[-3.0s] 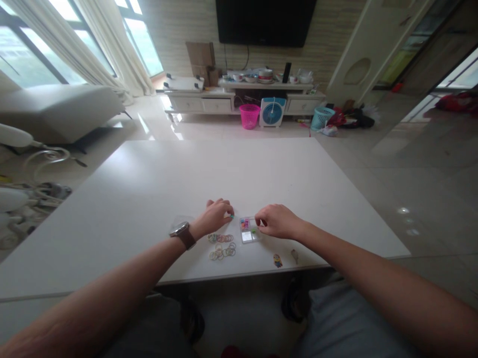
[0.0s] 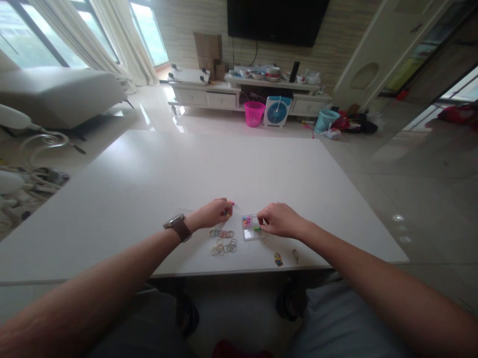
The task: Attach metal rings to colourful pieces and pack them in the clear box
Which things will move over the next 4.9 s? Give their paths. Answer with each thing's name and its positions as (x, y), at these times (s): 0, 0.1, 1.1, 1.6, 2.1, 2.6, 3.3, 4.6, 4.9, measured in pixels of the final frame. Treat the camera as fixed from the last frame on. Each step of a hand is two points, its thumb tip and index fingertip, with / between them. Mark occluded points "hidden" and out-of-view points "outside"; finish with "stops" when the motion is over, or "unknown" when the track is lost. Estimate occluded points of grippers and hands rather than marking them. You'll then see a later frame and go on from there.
yellow plastic piece: (226, 217) (230, 219) hidden hidden (256, 232) stops
blue plastic piece: hidden hidden hidden hidden (243, 226) (243, 225) hidden hidden (258, 231)
left hand: (227, 218)/(231, 219) (229, 218)/(232, 219) (243, 232)/(239, 232) (248, 229)/(247, 224) (247, 232)/(247, 225) (247, 231)/(246, 224) (255, 225)/(254, 222) (231, 210)/(237, 206) (235, 214)/(234, 216)
right hand: (263, 226)/(264, 228) (265, 225)/(265, 227) (244, 230)/(243, 232) (257, 226)/(257, 229) (261, 233)/(259, 236) (260, 225)/(258, 224) (252, 226)/(252, 226) (262, 232)/(263, 233) (267, 234)/(267, 232)

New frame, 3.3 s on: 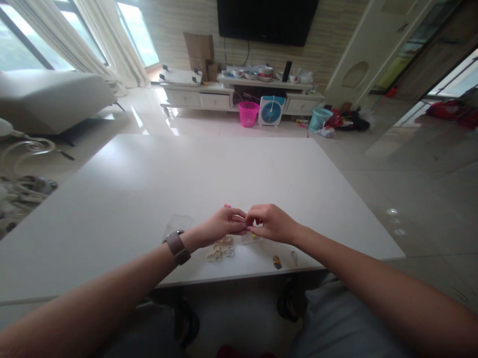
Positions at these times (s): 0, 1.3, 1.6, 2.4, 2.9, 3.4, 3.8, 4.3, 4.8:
pink plastic piece: (227, 206) (228, 209) (231, 212) (245, 222) (251, 234) stops
left hand: (251, 229)/(251, 226) (227, 213)/(234, 209) (231, 218)/(231, 219) (249, 223)/(248, 220) (242, 230)/(242, 228) (241, 230)/(240, 228) (243, 231)/(244, 229) (248, 231)/(246, 224) (250, 223)/(248, 220)
right hand: (249, 229)/(249, 230) (259, 235)/(261, 236) (265, 237)/(265, 234) (249, 223)/(248, 224) (254, 236)/(254, 239) (256, 234)/(253, 237) (257, 236)/(254, 243) (257, 222)/(251, 223) (250, 228)/(249, 230)

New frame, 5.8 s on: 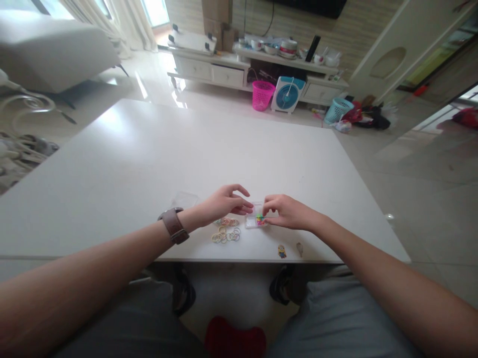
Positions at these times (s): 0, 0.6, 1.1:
left hand: (251, 203)/(249, 198) (230, 214)/(234, 212) (208, 216)/(216, 212)
right hand: (265, 222)/(264, 222) (269, 225)/(259, 215) (266, 229)/(252, 207)

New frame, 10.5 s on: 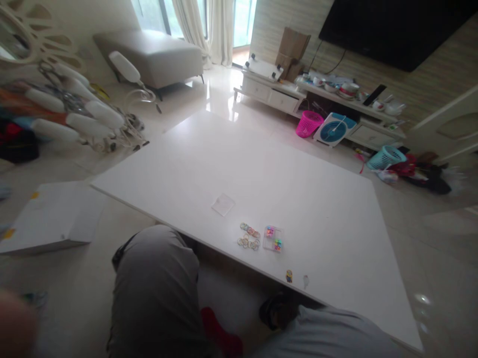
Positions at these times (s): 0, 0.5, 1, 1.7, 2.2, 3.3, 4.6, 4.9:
small bunch of greenish rings: (244, 227) (244, 227) (244, 227) (244, 227) (248, 227) (278, 237) (295, 233) (291, 231)

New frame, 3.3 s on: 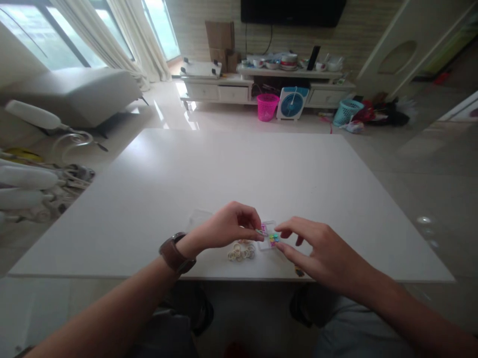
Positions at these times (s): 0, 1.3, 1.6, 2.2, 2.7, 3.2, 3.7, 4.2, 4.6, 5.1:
small bunch of greenish rings: (263, 234) (277, 222) (273, 221) (269, 221) (270, 221) (267, 226) (268, 225) (271, 225) (270, 224) (267, 224)
left hand: (266, 240)/(258, 235) (280, 227)/(279, 222) (275, 227)/(276, 222) (272, 225)/(274, 219) (273, 222)/(273, 220) (268, 222)/(271, 222) (270, 223)/(268, 219) (273, 224)/(269, 223) (273, 228)/(266, 223) (276, 229)/(264, 223)
right hand: (281, 246)/(274, 239) (284, 228)/(286, 237) (279, 224)/(280, 232) (273, 223)/(273, 232) (277, 221)/(279, 230) (274, 224)/(276, 232) (271, 226)/(274, 233) (274, 226)/(276, 233) (274, 226)/(276, 233) (272, 226)/(270, 230)

